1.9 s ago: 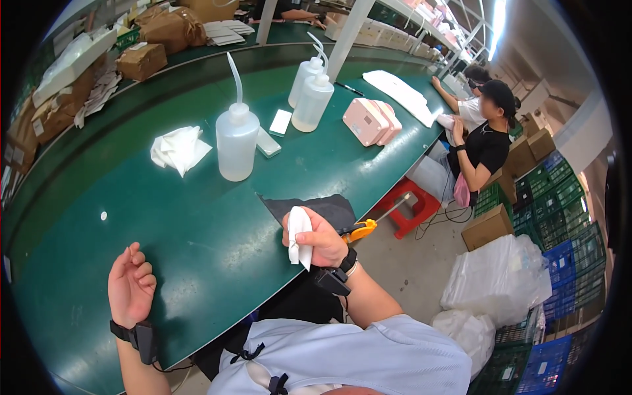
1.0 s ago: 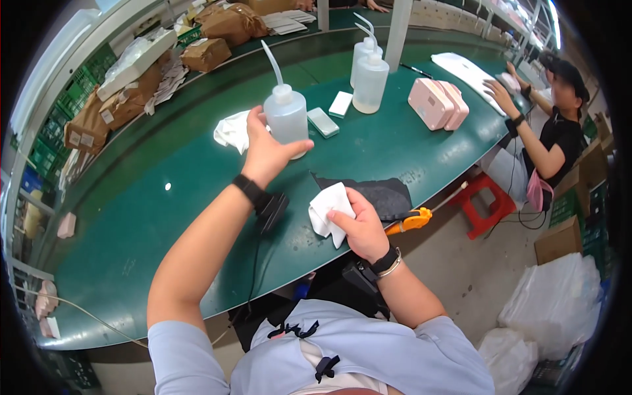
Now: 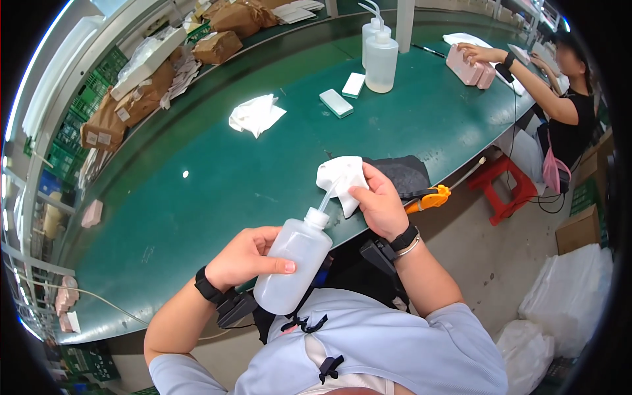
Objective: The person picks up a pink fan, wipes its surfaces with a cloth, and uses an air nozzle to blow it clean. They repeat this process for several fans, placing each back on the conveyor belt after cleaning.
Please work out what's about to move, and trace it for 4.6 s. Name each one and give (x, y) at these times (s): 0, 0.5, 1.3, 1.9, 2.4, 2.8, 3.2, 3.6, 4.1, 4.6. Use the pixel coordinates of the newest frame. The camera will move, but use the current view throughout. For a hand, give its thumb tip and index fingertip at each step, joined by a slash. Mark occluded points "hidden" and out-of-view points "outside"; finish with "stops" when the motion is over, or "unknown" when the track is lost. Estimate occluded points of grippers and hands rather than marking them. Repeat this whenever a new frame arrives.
white wiping cloth: (341, 180) (342, 179) (340, 183) (345, 188) (339, 192) (342, 195) (342, 195) (340, 195) (343, 195) (351, 197)
translucent squeeze bottle: (293, 264) (293, 270) (284, 97) (290, 84) stops
left hand: (295, 269)/(301, 239) (299, 276)/(304, 244) (296, 102)/(281, 80) (263, 160)/(263, 143) (170, 222)/(184, 204) (151, 226)/(164, 204) (144, 228)/(154, 205) (144, 225)/(154, 205) (141, 225)/(150, 207) (148, 219)/(156, 200)
right hand: (350, 189)/(345, 161) (351, 188)/(345, 160) (348, 191)/(342, 164) (353, 189)/(347, 165) (344, 191)/(337, 178) (348, 191)/(341, 178) (347, 191)/(339, 179) (345, 193)/(337, 180) (346, 195)/(338, 182) (359, 193)/(353, 176)

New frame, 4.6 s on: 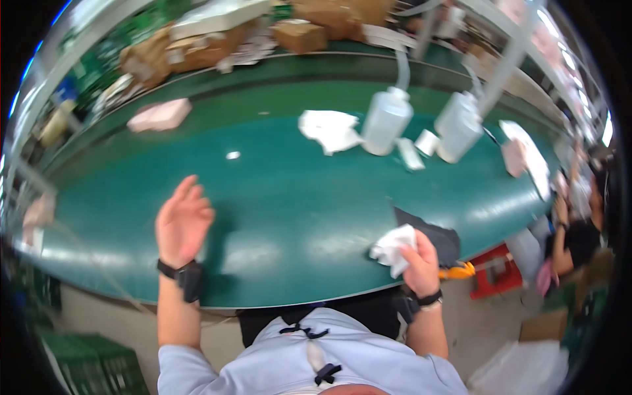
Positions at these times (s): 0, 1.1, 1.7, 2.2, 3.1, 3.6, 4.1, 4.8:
white wiping cloth: (394, 248) (397, 253) (389, 252) (392, 253) (388, 255) (381, 255) (359, 250) (325, 236)
pink fan with round top: (172, 114) (184, 104) (110, 205) (114, 218) stops
pink fan with round top: (145, 120) (145, 120) (145, 120) (145, 120) (202, 105) (335, 274) (313, 276) (315, 270)
left hand: (177, 196)/(193, 177) (191, 117)/(193, 96) (113, 224)/(93, 204) (151, 152)/(143, 129) (179, 129)/(187, 106) (295, 249)/(310, 215) (293, 290)/(287, 239) (298, 274)/(288, 240)
right hand: (403, 247)/(401, 230) (405, 251)/(403, 236) (395, 249)/(391, 233) (397, 252)/(393, 236) (395, 250)/(386, 242) (387, 258)/(382, 238) (352, 276)/(359, 249) (312, 289)/(321, 252)

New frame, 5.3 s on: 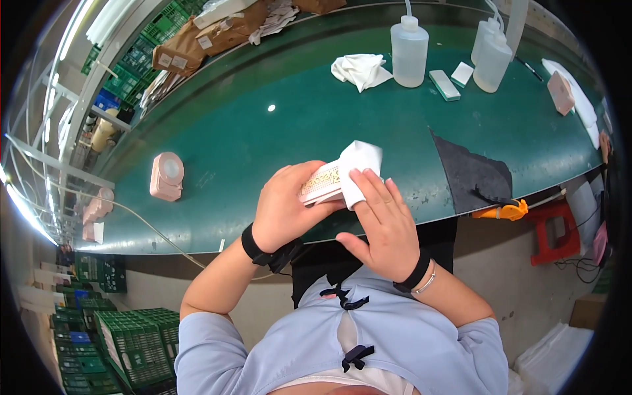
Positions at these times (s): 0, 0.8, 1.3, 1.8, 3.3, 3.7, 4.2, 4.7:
white wiping cloth: (359, 168) (429, 177) (328, 219) (404, 178) (294, 268) (349, 163) (349, 170) (293, 228)
pink fan with round top: (327, 184) (339, 194) (318, 231) (324, 217) (294, 191) (299, 205) (313, 221) (302, 195)
left hand: (331, 200)/(326, 170) (327, 218)/(327, 176) (327, 250)/(322, 206) (278, 198)/(327, 185) (287, 187)/(326, 179) (298, 192)/(345, 193) (269, 193)/(331, 189) (265, 184)/(320, 173)
right hand: (339, 235)/(353, 197) (438, 204)/(429, 169) (358, 305)/(342, 245) (434, 195)/(401, 161) (308, 301)/(298, 288) (345, 178)/(335, 153) (355, 205)/(351, 160) (323, 282)/(306, 260)

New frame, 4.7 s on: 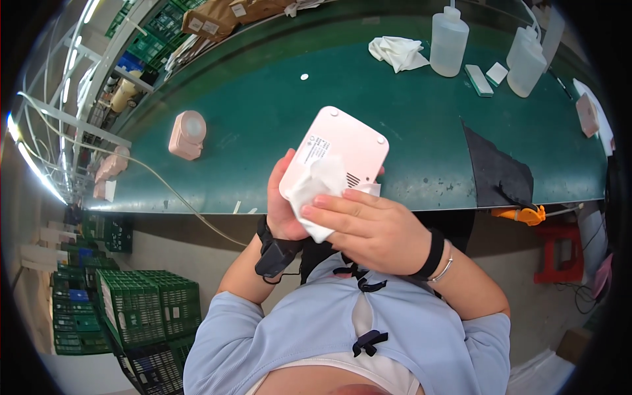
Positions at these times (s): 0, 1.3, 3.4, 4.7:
white wiping cloth: (318, 195) (399, 144) (520, 285) (387, 184)
pink fan with round top: (188, 135) (188, 135) (200, 126) (319, 214)
pink fan with round top: (335, 160) (365, 137) (588, 142) (588, 142)
left hand: (295, 146)/(351, 145) (339, 147)/(357, 131) (207, 129)/(198, 116) (329, 238)/(320, 190)
right hand: (341, 255)/(328, 230) (383, 180)/(400, 148) (533, 286)/(529, 267) (390, 230)/(387, 187)

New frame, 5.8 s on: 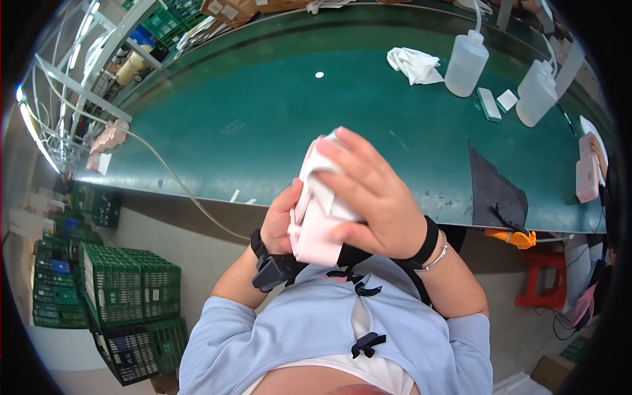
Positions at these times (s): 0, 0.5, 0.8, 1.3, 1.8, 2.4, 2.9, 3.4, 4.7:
white wiping cloth: (328, 178) (368, 178) (360, 154) (380, 150) (332, 189) (303, 187) (393, 152) hidden (583, 228)
pink fan with round top: (318, 209) (301, 181) (320, 203) (322, 203) (317, 175) (322, 166) (319, 146) (441, 104) (579, 170)
left hand: (284, 186)/(332, 167) (296, 165)/(342, 171) (299, 168)/(360, 198) (274, 168)/(344, 173) (266, 160)/(325, 148) (273, 156)/(327, 149) (281, 124)/(316, 118) (373, 177)/(368, 78) (292, 125)/(300, 108)
right hand: (330, 222)/(322, 177) (367, 198)/(375, 170) (358, 168)/(346, 144) (389, 153)/(378, 135) (322, 276)/(323, 205) (306, 260)/(309, 226) (384, 173)/(388, 145) (454, 180)/(465, 156) (593, 214)/(587, 208)

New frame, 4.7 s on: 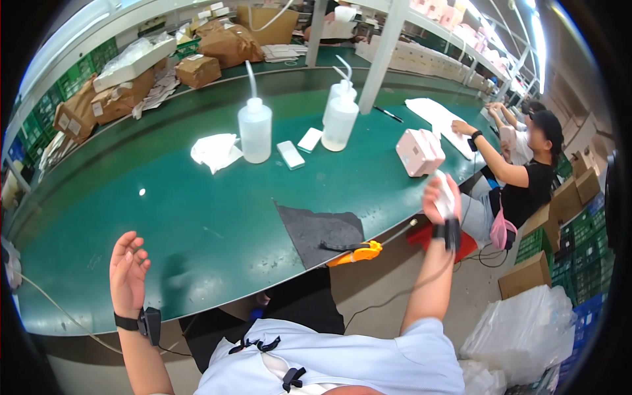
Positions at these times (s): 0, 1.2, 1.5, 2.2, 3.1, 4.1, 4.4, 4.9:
white wiping cloth: (443, 195) (291, 246) (294, 246) (292, 257) (305, 257) (309, 260) stops
left hand: (128, 253)/(131, 233) (113, 213)/(126, 198) (114, 214)/(126, 201) (119, 216)/(130, 205) (115, 220)/(129, 206) (105, 227)/(125, 207) (109, 230)/(130, 213) (108, 232)/(127, 219)
right hand: (449, 177)/(438, 177) (291, 235)/(286, 230) (294, 234)/(288, 229) (291, 247)/(290, 239) (306, 249)/(303, 244) (313, 254)/(308, 248) (320, 249)/(312, 248) (322, 246)/(313, 252)

